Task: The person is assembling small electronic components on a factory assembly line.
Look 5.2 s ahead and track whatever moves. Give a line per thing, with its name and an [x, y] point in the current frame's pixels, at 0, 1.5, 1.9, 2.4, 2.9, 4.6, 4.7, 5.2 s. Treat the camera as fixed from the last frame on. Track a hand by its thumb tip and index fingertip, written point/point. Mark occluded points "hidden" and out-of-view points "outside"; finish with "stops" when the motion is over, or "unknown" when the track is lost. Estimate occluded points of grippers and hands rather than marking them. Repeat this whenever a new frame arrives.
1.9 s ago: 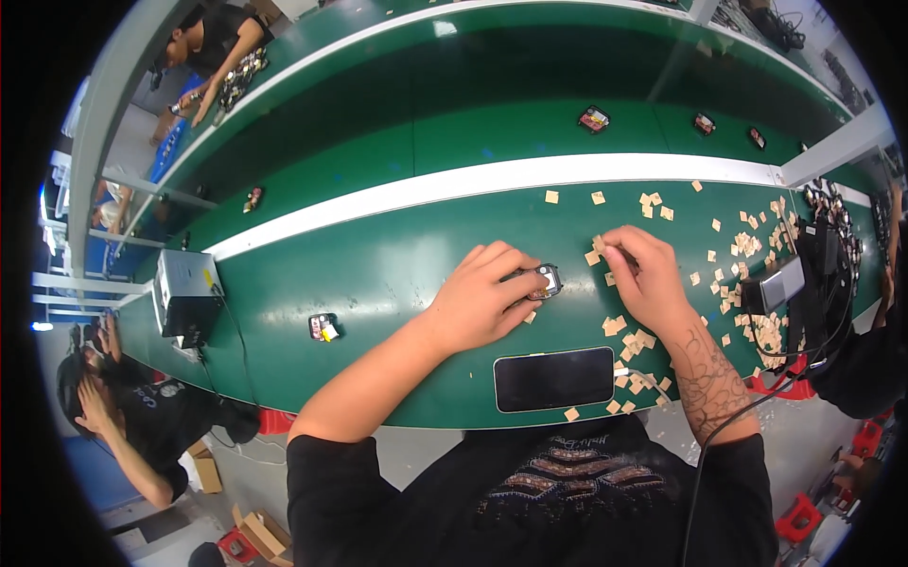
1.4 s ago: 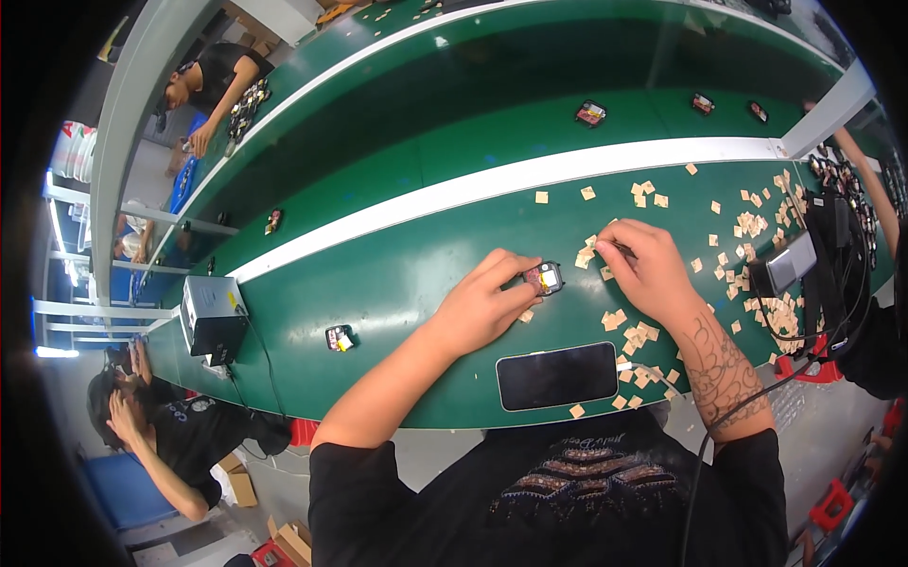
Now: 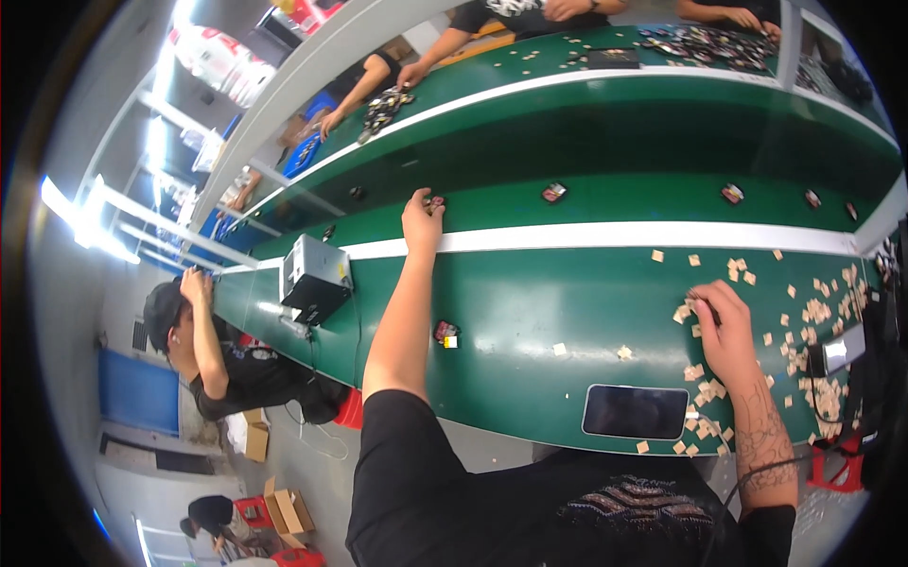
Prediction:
black watch module with battery: [436, 206] [626, 321] [631, 321] [620, 319] [618, 314] [554, 194] stops
black watch module with battery: [445, 333] [445, 333] [445, 333] [445, 333] [445, 333] [445, 333] [445, 333] [492, 323]
metal tweezers: [705, 306] [662, 342] [666, 345] [692, 333] [672, 328] [702, 309] [697, 309] [682, 307]
left hand: [442, 209]/[433, 190] [625, 346]/[642, 311] [626, 347]/[639, 323] [631, 348]/[640, 338] [634, 347]/[642, 329] [537, 217]/[530, 181] [466, 240]/[454, 215] [488, 346]/[489, 313]
right hand: [700, 300]/[692, 294] [661, 347]/[656, 326] [660, 341]/[654, 330] [671, 340]/[666, 322] [661, 333]/[657, 317] [692, 303]/[690, 299] [679, 305]/[682, 310] [680, 309]/[670, 303]

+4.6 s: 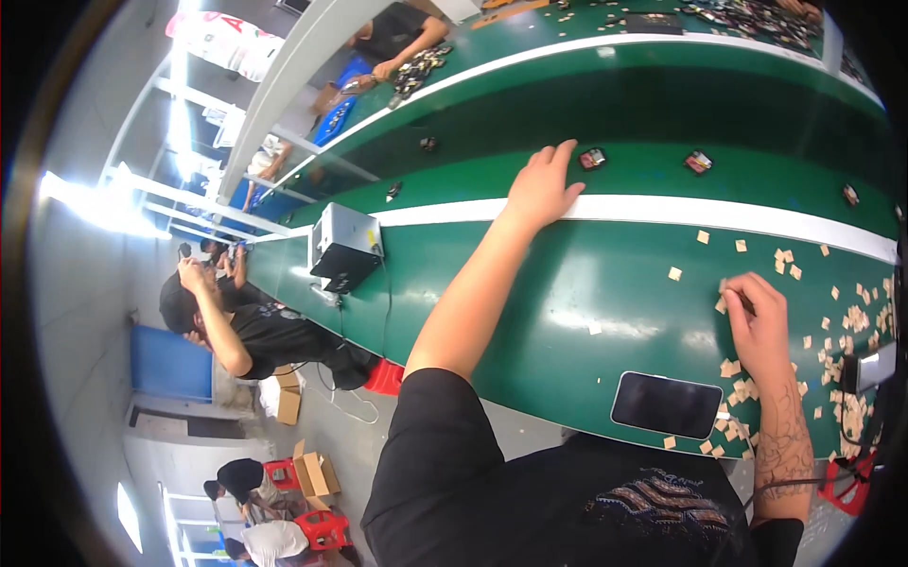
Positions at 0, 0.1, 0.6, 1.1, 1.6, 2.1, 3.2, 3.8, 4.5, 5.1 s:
black watch module with battery: [467, 307] [467, 307] [520, 297] [670, 295] [670, 297] [672, 300] [657, 302] [653, 305] [652, 306] [663, 294]
metal tweezers: [741, 298] [735, 296] [720, 293] [690, 306] [716, 299] [716, 302] [705, 308] [704, 304] [692, 276] [723, 300]
beige square adhesive backing: hidden hidden hidden hidden [687, 291] [695, 300] [686, 303] [690, 303] [672, 269] [700, 286]
left hand: [570, 185]/[562, 147] [495, 208]/[482, 182] [516, 321]/[518, 286] [663, 316]/[671, 281] [667, 319]/[676, 280] [659, 322]/[674, 301] [666, 322]/[669, 297] [666, 321]/[667, 294] [665, 313]/[666, 283] [662, 323]/[665, 309]
right hand: [730, 289]/[729, 285] [716, 290]/[719, 295] [717, 295]/[708, 288] [701, 313]/[690, 298] [697, 306]/[696, 288] [697, 311]/[694, 290] [693, 305]/[687, 294] [691, 305]/[685, 291] [688, 292]/[686, 287] [708, 298]/[707, 286]

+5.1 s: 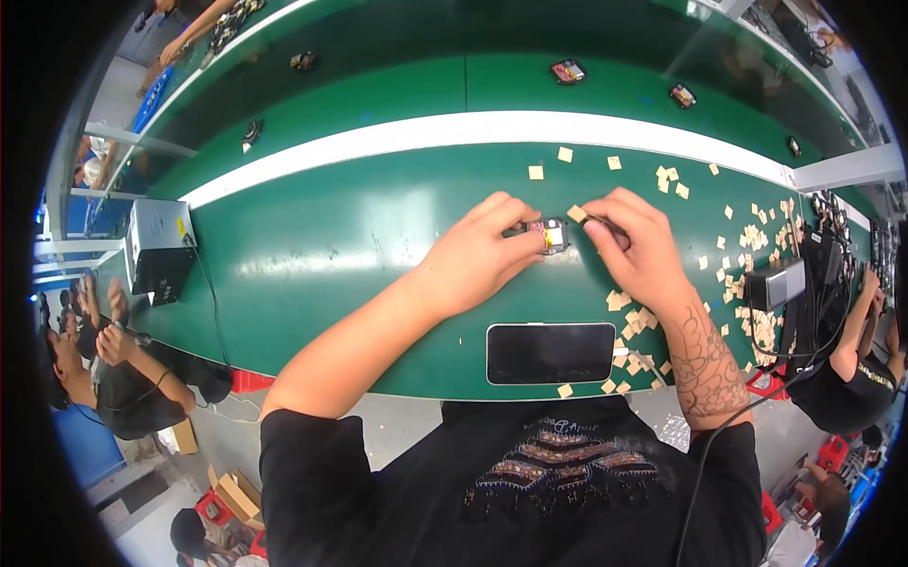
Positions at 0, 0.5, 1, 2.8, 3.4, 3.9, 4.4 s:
black watch module with battery: [548, 235] [560, 246] [566, 83] stops
black watch module with battery: [251, 135] [251, 135] [251, 135] [544, 240] [568, 247] [556, 251] [559, 251]
metal tweezers: [607, 228] [598, 236] [629, 209] [619, 242] [630, 242] [609, 249] [602, 244]
beige square adhesive backing: [576, 214] [571, 223] [609, 191] hidden hidden hidden hidden
left hand: [534, 260]/[536, 244] [543, 261]/[559, 240] [440, 104]/[424, 64] [558, 260]/[578, 211] [553, 268]/[569, 245] [559, 268]/[572, 241] [561, 267]/[573, 237]
right hand: [588, 227]/[585, 213] [573, 244]/[567, 229] [617, 206]/[612, 193] [601, 251]/[599, 232] [611, 250]/[600, 230] [590, 255]/[587, 234] [593, 242]/[588, 229]

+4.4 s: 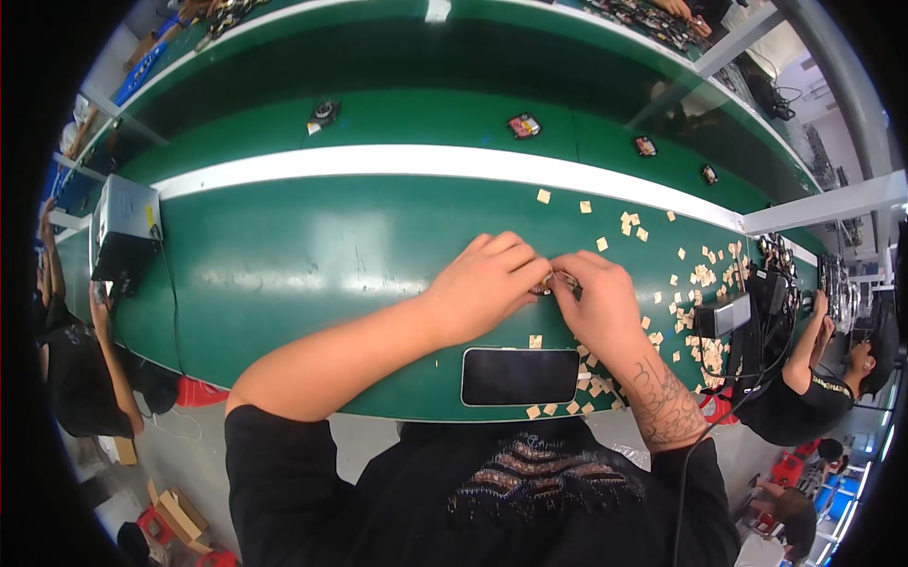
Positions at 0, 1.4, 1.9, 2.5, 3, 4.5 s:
black watch module with battery: [546, 283] [507, 120] stops
black watch module with battery: [325, 113] [410, 131] [543, 264] [543, 264] [527, 265] [533, 277]
left hand: [530, 300]/[543, 274] [397, 152]/[403, 112] [514, 278]/[543, 242] [519, 256]/[547, 230] [489, 271]/[519, 230] [508, 291]/[525, 259]
right hand: [559, 279]/[556, 267] [587, 253]/[579, 241] [567, 269]/[556, 258] [575, 269]/[564, 256] [561, 280]/[558, 269] [535, 279]/[535, 267]

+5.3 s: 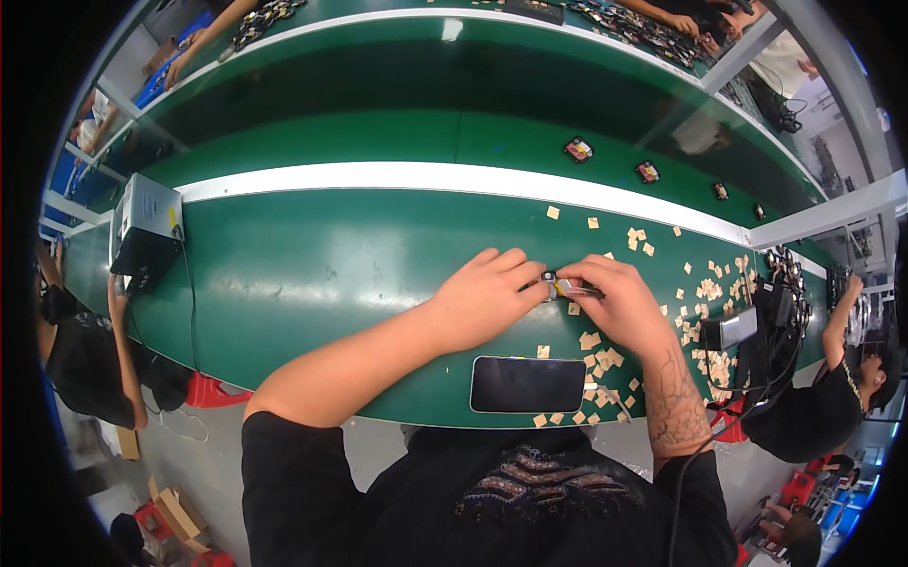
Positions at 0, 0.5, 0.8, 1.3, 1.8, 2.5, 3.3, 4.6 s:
black watch module with battery: [548, 286] [553, 288] [575, 292] [595, 291] [605, 297] [747, 279] [693, 173] [785, 202]
metal tweezers: [582, 291] [567, 292] [566, 292] [572, 289] [578, 287] [603, 262] [611, 254] [616, 267]
left hand: [527, 304]/[539, 290] [530, 308]/[538, 286] [529, 307]/[538, 283] [526, 307]/[540, 286] [539, 303]/[559, 274] [563, 238]/[565, 227] [547, 152]/[554, 144] [547, 174]/[565, 152]
right hand: [573, 295]/[564, 277] [553, 295]/[547, 278] [553, 291]/[546, 276] [559, 287]/[559, 273] [559, 288]/[559, 270] [588, 263]/[595, 246] [603, 256]/[604, 242] [607, 257]/[604, 248]

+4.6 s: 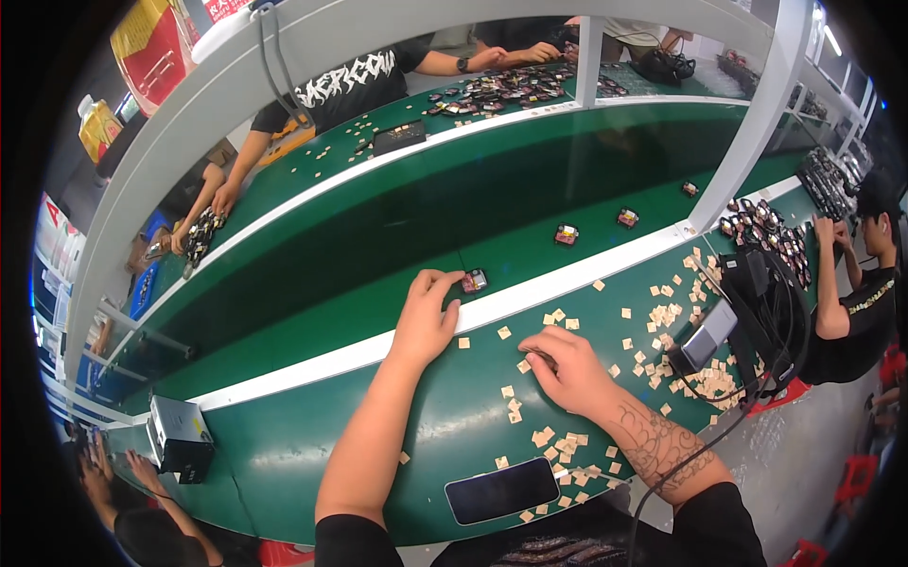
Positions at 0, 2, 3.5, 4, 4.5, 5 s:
metal tweezers: [543, 359] [481, 349] [475, 347] stops
left hand: [455, 305]/[461, 277] [469, 357]/[465, 353] [466, 356]/[460, 351] [463, 344]/[460, 343] stops
right hand: [531, 354]/[524, 348] [496, 357]/[494, 345] [493, 350]/[489, 341] [497, 348]/[492, 336] [504, 345]/[499, 335] [500, 347]/[491, 334]

